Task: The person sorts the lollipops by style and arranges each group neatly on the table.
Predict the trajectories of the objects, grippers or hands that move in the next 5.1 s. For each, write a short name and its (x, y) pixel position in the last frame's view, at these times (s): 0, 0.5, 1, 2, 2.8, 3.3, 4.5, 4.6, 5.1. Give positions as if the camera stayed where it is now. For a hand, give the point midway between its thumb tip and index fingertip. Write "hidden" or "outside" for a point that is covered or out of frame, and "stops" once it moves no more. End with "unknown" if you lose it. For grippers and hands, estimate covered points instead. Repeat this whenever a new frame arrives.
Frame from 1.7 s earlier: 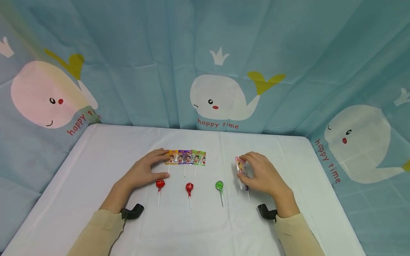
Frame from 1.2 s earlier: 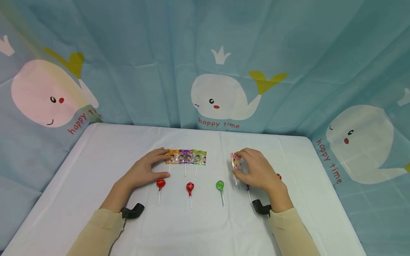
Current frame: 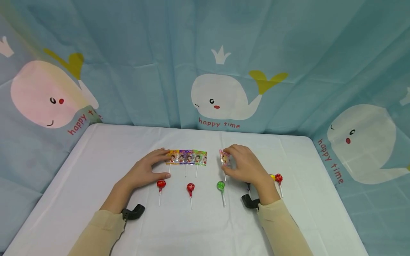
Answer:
pink flat-wrapped lollipop: (225, 159) (221, 157) (216, 157) (211, 157) stops
right hand: (220, 160) (216, 158) (212, 158) (206, 160) (205, 160) (204, 160) (206, 162) (206, 162) (199, 167)

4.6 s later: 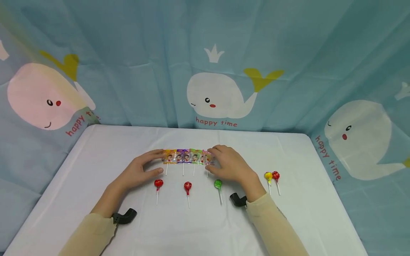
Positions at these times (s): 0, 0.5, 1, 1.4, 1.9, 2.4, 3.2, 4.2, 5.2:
red round lollipop: (188, 188) (188, 188) (188, 188) (188, 188) (188, 188) (187, 189) (187, 189) (183, 187) (172, 185)
left hand: (159, 165) (149, 181) (153, 191) (154, 195) (154, 195) (157, 195) stops
right hand: (203, 160) (195, 166) (186, 172) (182, 181) (180, 193) (179, 197) (181, 198) (178, 194) (165, 194)

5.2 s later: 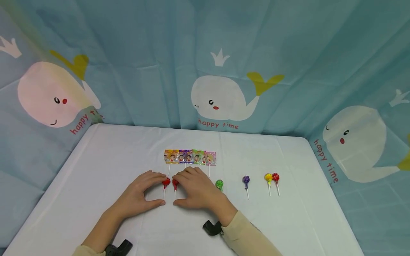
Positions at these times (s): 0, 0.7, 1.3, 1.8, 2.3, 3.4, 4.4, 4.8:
right hand: (168, 192) (167, 192) (170, 191) (177, 191) (183, 190) (188, 189) (208, 192) (212, 195)

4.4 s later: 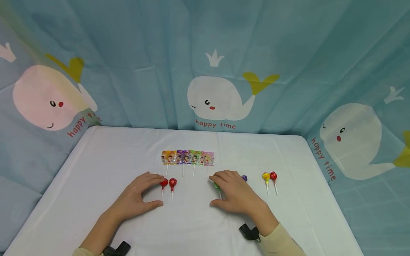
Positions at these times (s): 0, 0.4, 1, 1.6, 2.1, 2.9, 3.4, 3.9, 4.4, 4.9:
green round lollipop: (217, 187) (217, 187) (218, 187) (215, 186) (205, 184) (192, 184) (186, 184) (181, 184) stops
right hand: (205, 192) (209, 195) (212, 195) (208, 193) (199, 191) (185, 192) (178, 193) (173, 193) stops

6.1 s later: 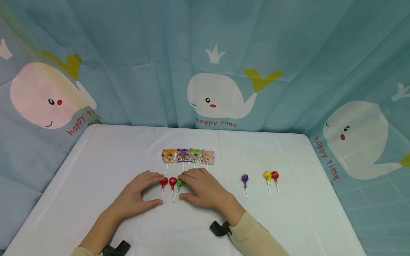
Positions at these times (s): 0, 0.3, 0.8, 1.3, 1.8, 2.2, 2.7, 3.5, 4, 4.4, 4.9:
right hand: (173, 188) (174, 187) (179, 184) (189, 183) (204, 184) (213, 183) (222, 185) (235, 188) (239, 189) stops

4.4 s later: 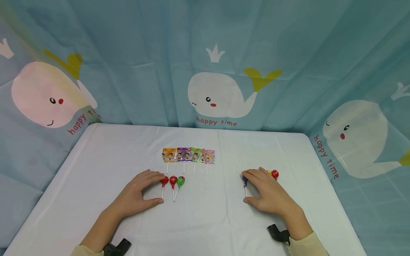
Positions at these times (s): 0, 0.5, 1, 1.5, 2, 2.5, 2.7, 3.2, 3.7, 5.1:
purple round lollipop: (245, 181) (244, 180) (244, 180) (237, 175) (232, 174) (226, 174) (221, 173) (212, 174) (206, 176) (191, 181)
right hand: (240, 188) (240, 188) (240, 186) (233, 183) (228, 181) (222, 181) (217, 181) (208, 182) (202, 184) (187, 190)

